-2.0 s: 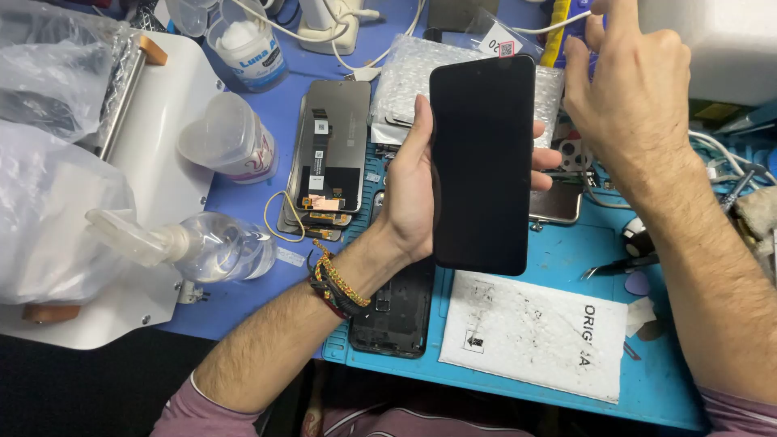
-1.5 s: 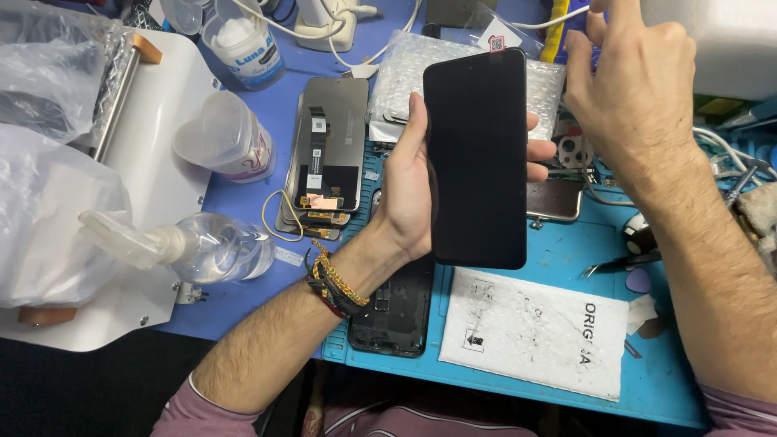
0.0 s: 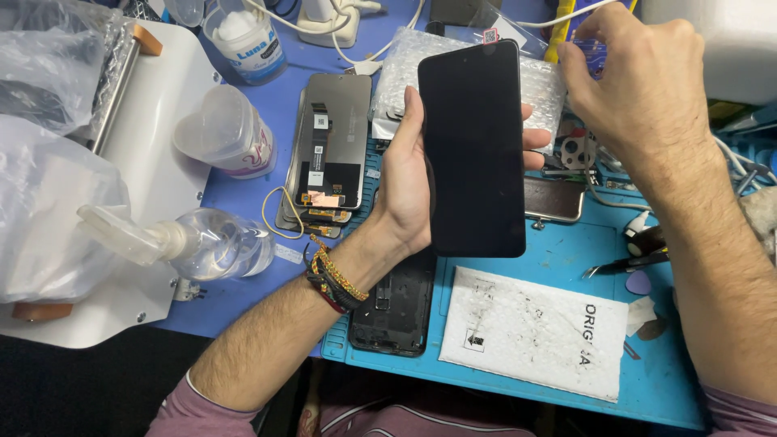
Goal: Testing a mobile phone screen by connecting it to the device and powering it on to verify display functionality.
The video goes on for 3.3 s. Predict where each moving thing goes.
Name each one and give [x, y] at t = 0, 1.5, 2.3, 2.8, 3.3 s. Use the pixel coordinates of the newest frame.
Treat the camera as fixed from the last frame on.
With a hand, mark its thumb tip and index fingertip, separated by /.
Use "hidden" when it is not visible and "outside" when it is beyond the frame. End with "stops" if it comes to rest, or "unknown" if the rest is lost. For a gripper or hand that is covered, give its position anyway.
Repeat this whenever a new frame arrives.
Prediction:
black smartphone with new screen: [475, 151] [474, 149] [485, 163] [492, 180] [488, 176]
white charging cable: [561, 18] [561, 18] [561, 18] outside outside
left hand: [410, 85]/[528, 110] [409, 81]/[532, 109] [418, 81]/[544, 121] [431, 92]/[545, 132] [424, 87]/[543, 124]
right hand: [566, 40]/[589, 33] [567, 39]/[591, 33] [475, 12]/outside outside outside

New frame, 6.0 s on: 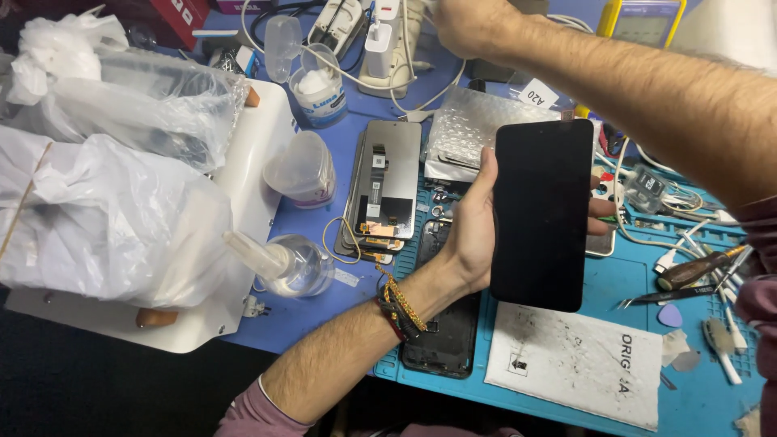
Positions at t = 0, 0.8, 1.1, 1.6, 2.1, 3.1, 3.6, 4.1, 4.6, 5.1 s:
black smartphone with new screen: [541, 215] [538, 214] [541, 216] [539, 217] [541, 217] [541, 214] [539, 212] [535, 211] [529, 196] [519, 186]
white charging cable: [459, 73] [410, 26] [456, 30] [454, 34] [409, 39] [411, 23] [407, 23] [403, 22] [644, 112] [644, 112]
left hand: [485, 140]/[596, 181] [482, 140]/[594, 177] [486, 141]/[599, 183] [485, 141]/[599, 183] [486, 142]/[600, 187] [481, 139]/[597, 180] [482, 139]/[596, 178] [479, 140]/[590, 179] [472, 133]/[584, 165] [469, 133]/[566, 154]
right hand: [457, 17]/[450, 33] [419, 28]/[430, 27] [426, 34]/[436, 31] [431, 29]/[425, 35] [429, 26]/[424, 38] outside unknown

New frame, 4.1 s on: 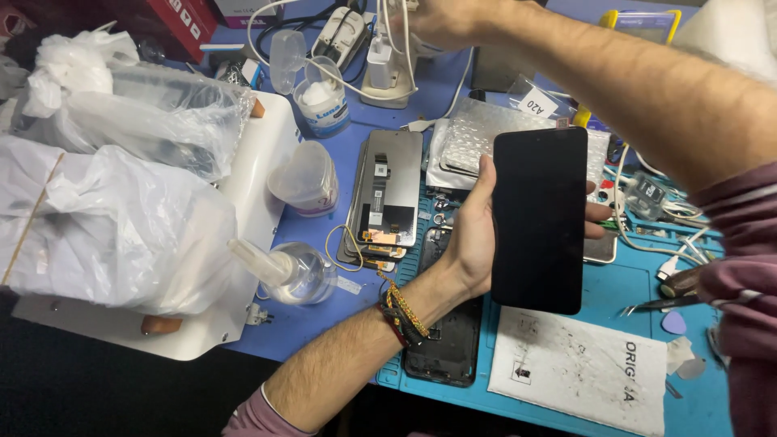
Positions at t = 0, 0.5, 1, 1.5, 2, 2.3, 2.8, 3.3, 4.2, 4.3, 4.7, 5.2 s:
black smartphone with new screen: [539, 220] [533, 205] [523, 194] [530, 201] [534, 205] [533, 205] [535, 208] [534, 206] [534, 206] [533, 204] stops
white charging cable: [407, 34] [627, 108] stops
left hand: [483, 149]/[594, 188] [476, 143]/[588, 174] [473, 142]/[569, 163] [483, 146]/[581, 173] [485, 147]/[584, 178] [485, 147]/[584, 177] [487, 146]/[585, 177] [485, 146]/[585, 178] [486, 147]/[584, 178] [485, 147]/[583, 177] stops
right hand: [391, 22]/[399, 26] [718, 100]/[686, 96] [709, 181]/[702, 176] [686, 184]/[682, 187] [678, 183]/[671, 192] [675, 186]/[668, 194] [673, 186]/[668, 197] [671, 185]/[667, 194] [667, 191]/[660, 200] [640, 209]/[641, 208] [585, 274]/[591, 221] [605, 265]/[603, 242]

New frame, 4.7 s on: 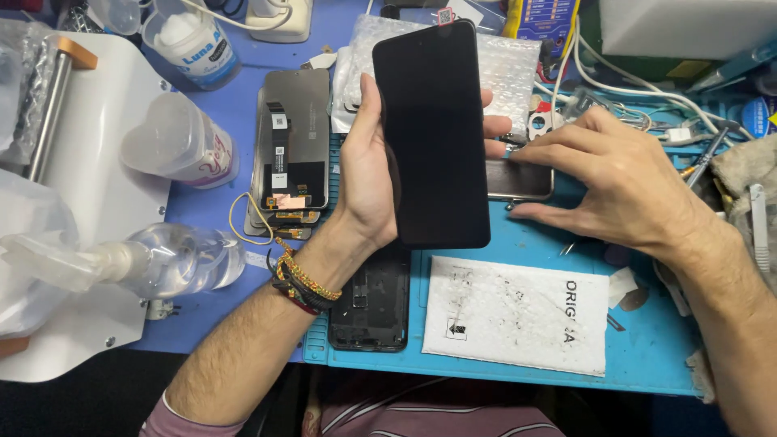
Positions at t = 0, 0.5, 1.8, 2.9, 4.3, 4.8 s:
small brown metal-rimmed case: [517, 180] [528, 192] [631, 116] stops
brown-handled screwdriver: hidden hidden [672, 168] [765, 75] [748, 74] [736, 54]
right hand: [515, 216]/[517, 153] [531, 203]/[528, 177] [673, 192]/[656, 156] [745, 93]/[755, 54] [726, 85]/[733, 61] [696, 49]/[743, 46]

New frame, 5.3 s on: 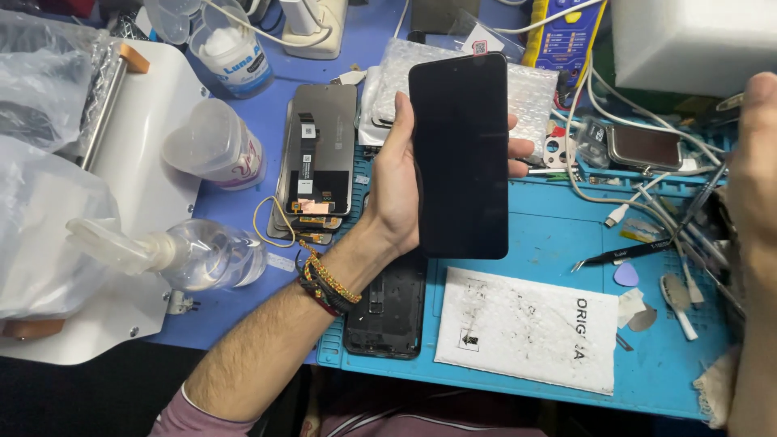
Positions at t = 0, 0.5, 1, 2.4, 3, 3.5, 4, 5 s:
right hand: [735, 90]/[729, 131] [658, 109]/[668, 134] [654, 112]/[665, 135] [658, 155]/[659, 206] [645, 121]/[649, 140] [581, 195]/[598, 180] [575, 197]/[592, 182] [580, 194]/[594, 181]

